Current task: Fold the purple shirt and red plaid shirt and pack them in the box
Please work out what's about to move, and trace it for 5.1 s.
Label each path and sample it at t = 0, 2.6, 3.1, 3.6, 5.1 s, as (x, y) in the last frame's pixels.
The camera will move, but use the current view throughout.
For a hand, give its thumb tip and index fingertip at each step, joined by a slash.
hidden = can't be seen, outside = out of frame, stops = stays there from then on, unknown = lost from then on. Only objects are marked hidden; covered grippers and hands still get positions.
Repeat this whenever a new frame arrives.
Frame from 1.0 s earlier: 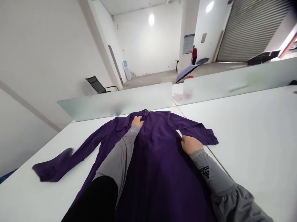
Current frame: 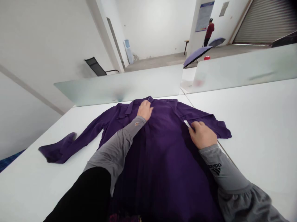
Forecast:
purple button-up shirt: (153, 151) (145, 145) (137, 150) (136, 149) (139, 161)
right hand: (190, 128)/(191, 126) (145, 110)/(141, 107) (147, 111)/(144, 106) (148, 155)/(148, 143) (134, 210)/(140, 168)

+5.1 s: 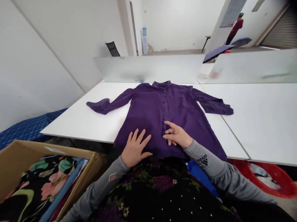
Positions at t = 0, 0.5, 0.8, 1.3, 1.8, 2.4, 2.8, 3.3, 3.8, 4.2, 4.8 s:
purple button-up shirt: (164, 117) (164, 117) (165, 116) (162, 117) (161, 118) (157, 115) (155, 114) (158, 113) (161, 115) (162, 118) (163, 123)
left hand: (150, 153)/(151, 136) (149, 155)/(150, 136) (160, 137)/(160, 132) (170, 147)/(175, 132) (169, 140)/(175, 130) (137, 96)/(134, 93) (136, 95)/(133, 93) (137, 96)/(133, 93) (157, 105)/(158, 99) (158, 109)/(160, 103) unknown
right hand: (163, 137)/(164, 122) (166, 157)/(161, 152) (173, 148)/(169, 146) (167, 98)/(167, 98) (168, 93)/(166, 93) (161, 84)/(162, 87) (157, 88)/(157, 88) (164, 79)/(163, 79) (162, 92)/(164, 93) (176, 99)/(175, 97) (246, 98)/(245, 94)

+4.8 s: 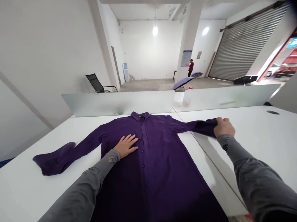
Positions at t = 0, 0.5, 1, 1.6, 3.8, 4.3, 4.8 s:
purple button-up shirt: (145, 163) (142, 160) (145, 159) (142, 161) (143, 151) (143, 154) (141, 154)
right hand: (214, 127)/(212, 123) (164, 104)/(158, 98) (158, 131)/(159, 126) (157, 134)/(158, 127) unknown

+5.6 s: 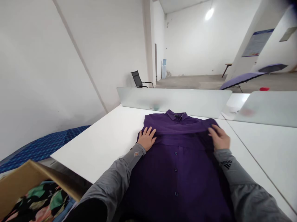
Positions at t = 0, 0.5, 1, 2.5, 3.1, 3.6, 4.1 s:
left hand: (155, 137)/(156, 130) (149, 134)/(148, 133) (142, 131)/(143, 129) (164, 133)/(164, 128) (165, 136)/(165, 128) (166, 137)/(165, 128) (165, 144)/(167, 136)

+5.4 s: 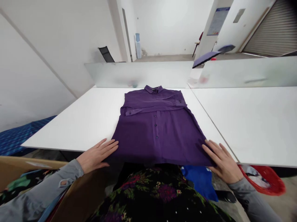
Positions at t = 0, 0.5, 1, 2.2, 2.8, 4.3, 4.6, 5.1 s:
purple button-up shirt: (157, 126) (159, 126) (159, 127) (158, 113) (158, 130) (157, 129) stops
left hand: (109, 156)/(120, 146) (119, 158)/(131, 155) (111, 122)/(116, 126) (127, 111)/(122, 111) (121, 125)/(122, 125) (142, 120)/(143, 112) (128, 110)/(129, 108) (127, 107)/(128, 107)

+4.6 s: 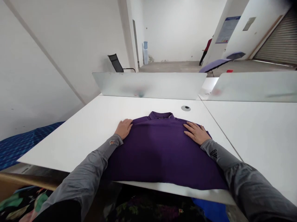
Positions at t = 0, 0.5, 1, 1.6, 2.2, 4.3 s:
purple button-up shirt: (163, 150) (161, 149) (163, 149) (137, 150) (141, 147) (124, 170)
left hand: (132, 125)/(134, 122) (131, 122)/(132, 121) (171, 176)/(174, 158) (160, 183)/(163, 162) (146, 193)/(146, 174) outside/(83, 191)
right hand: (185, 132)/(184, 124) (185, 132)/(183, 125) (212, 143)/(214, 144) (145, 132)/(145, 123) (152, 132)/(153, 131) (140, 154)/(137, 146)

